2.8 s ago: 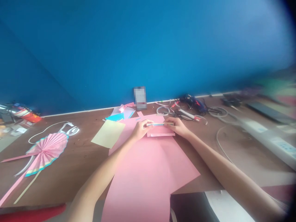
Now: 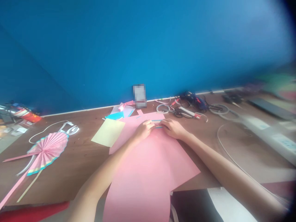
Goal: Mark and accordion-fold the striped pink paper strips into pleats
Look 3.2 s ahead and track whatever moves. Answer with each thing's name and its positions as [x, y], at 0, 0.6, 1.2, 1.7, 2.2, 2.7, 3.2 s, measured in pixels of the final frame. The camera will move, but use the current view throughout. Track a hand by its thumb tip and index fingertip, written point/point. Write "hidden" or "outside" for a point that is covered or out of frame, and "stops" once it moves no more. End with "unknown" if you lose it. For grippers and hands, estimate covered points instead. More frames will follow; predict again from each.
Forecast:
left hand: [155, 127]/[157, 127] [156, 129]/[156, 128] [156, 128]/[155, 129] [155, 129]/[158, 128] [150, 128]/[152, 130] [145, 128]/[151, 129] [153, 130]/[157, 128]

